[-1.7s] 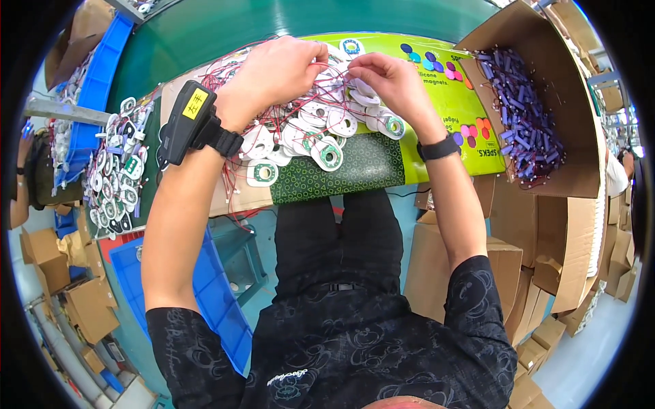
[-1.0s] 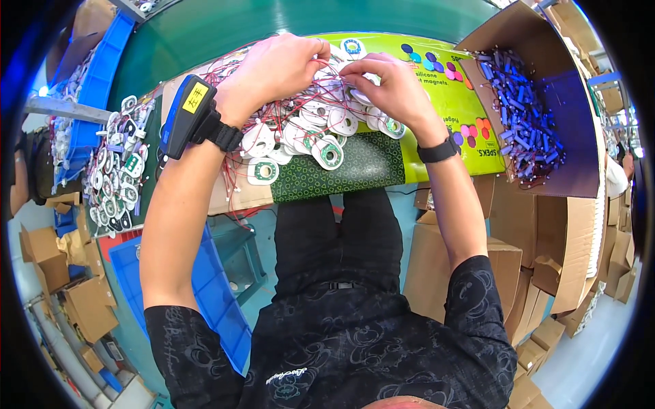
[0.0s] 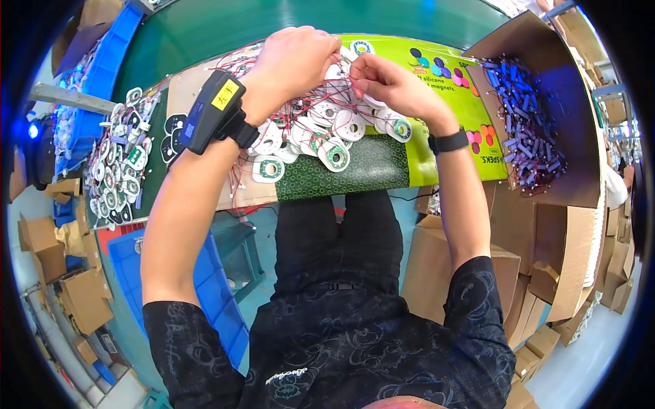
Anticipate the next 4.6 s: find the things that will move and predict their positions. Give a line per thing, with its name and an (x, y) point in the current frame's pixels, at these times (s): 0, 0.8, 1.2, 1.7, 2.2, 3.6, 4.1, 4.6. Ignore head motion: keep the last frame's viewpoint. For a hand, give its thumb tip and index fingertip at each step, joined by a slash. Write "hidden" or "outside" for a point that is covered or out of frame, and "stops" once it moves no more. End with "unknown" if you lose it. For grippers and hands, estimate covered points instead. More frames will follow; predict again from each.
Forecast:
white LED module with red wire: hidden hidden hidden (378, 88) (421, 113) (443, 161) stops
left hand: (332, 53)/(331, 48) (338, 58)/(339, 54) (334, 53)/(333, 48) (318, 51)/(316, 46) (342, 67)/(340, 58) (449, 137)/(437, 125) (439, 147)/(442, 139) (433, 143)/(437, 142)
right hand: (359, 85)/(351, 79) (356, 79)/(347, 71) (355, 78)/(351, 81) (369, 63)/(362, 63) (375, 59)/(371, 60) (471, 126)/(470, 118) (448, 155)/(446, 148) (445, 152)/(444, 146)

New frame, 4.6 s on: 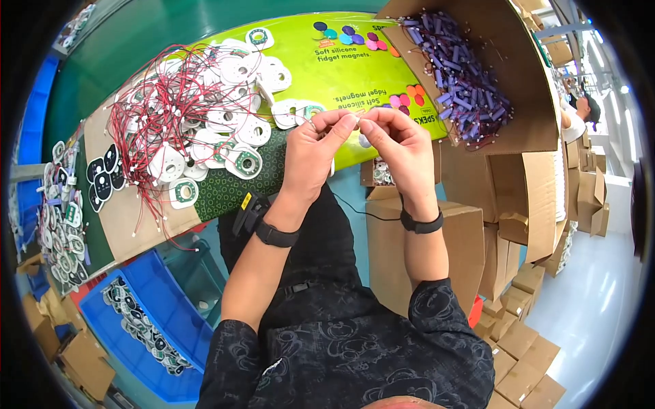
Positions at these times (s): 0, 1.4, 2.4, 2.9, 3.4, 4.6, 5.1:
white oval housing with green circuit board: (351, 123) (342, 123) (341, 125) (342, 122) (336, 125) stops
white LED module with red wire: (365, 139) hidden hidden hidden (399, 142) (398, 141) (379, 128)
left hand: (348, 119)/(354, 116) (332, 123)/(333, 106) (334, 123)/(334, 107) (339, 122)/(337, 106) (327, 125)/(326, 110) (322, 123)/(333, 115) (316, 123)/(326, 116)
right hand: (364, 125)/(364, 119) (355, 131)/(358, 123) (355, 128)/(357, 119) (352, 124)/(354, 118) (450, 108)/(451, 99) (416, 91)/(410, 71) (369, 118)/(363, 112)

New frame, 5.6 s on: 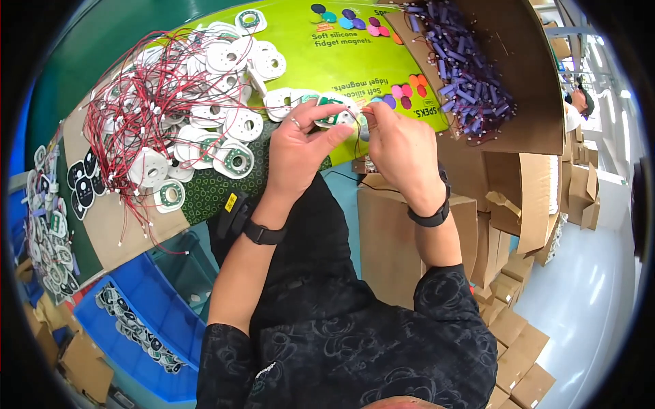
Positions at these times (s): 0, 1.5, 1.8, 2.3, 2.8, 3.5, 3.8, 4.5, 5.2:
white oval housing with green circuit board: (336, 110) (329, 108) (329, 108) (328, 106) (325, 102) (406, 89) outside outside outside
white LED module with red wire: hidden hidden (365, 127) (365, 123) (377, 129) (397, 138) (374, 94) outside outside
purple battery with lead: hidden hidden hidden hidden hidden (376, 141) (409, 41) outside outside
left hand: (344, 129)/(340, 110) (322, 114)/(318, 86) (322, 116)/(319, 88) (320, 114)/(316, 88) (319, 109)/(314, 86) (396, 89)/(392, 70) outside outside (67, 185)/(57, 169)
right hand: (368, 117)/(375, 117) (350, 125)/(352, 117) (342, 124)/(343, 116) (340, 121)/(342, 112) (335, 115)/(334, 108) (400, 65)/(389, 63) (396, 71)/(388, 70) (389, 79)/(385, 79) (399, 75)/(391, 72)

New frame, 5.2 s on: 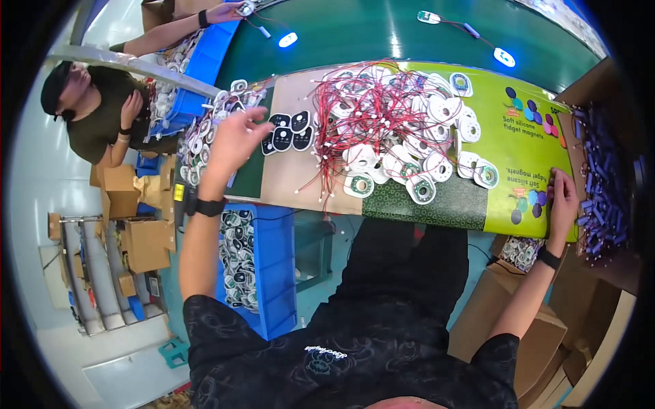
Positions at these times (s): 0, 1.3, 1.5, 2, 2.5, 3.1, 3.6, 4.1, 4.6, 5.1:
white oval housing with green circuit board: hidden (445, 235) (446, 230) (457, 242) (480, 201) (476, 188) (473, 188) (477, 192) (478, 184) (480, 182)
white LED module with red wire: (485, 174) (485, 174) (485, 174) hidden hidden (551, 207) (539, 209) stops
left hand: (274, 124)/(267, 107) (452, 242)/(455, 210) (450, 244)/(455, 208) (459, 247)/(471, 229) (480, 211)/(487, 192) (473, 187)/(481, 182) (483, 182)/(488, 181) (483, 184)/(489, 183) (477, 179)/(483, 168) (474, 177)/(479, 163)
right hand: (558, 175)/(554, 170) (560, 173)/(555, 171) (533, 174)/(533, 167) (469, 173)/(473, 166) (546, 193)/(546, 186) (505, 155)/(508, 150) (493, 191)/(495, 182) (493, 194)/(496, 187) (494, 191)/(497, 184) (490, 188)/(491, 180)

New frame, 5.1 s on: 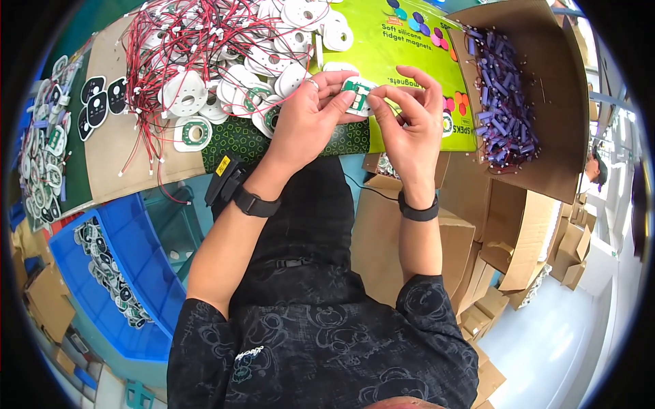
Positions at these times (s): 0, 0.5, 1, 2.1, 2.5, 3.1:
purple battery with lead: (472, 45) (472, 45) (472, 45) (472, 45) (472, 45) (426, 58)
left hand: (350, 91)/(354, 75) (353, 93)/(355, 76) (353, 93)/(355, 77) (350, 99)/(352, 79) (353, 99)/(356, 83) (351, 100)/(363, 85)
right hand: (373, 102)/(375, 92) (375, 100)/(377, 92) (372, 100)/(378, 92) (456, 99)/(458, 87) (468, 63)/(468, 58) (486, 50)/(484, 44)

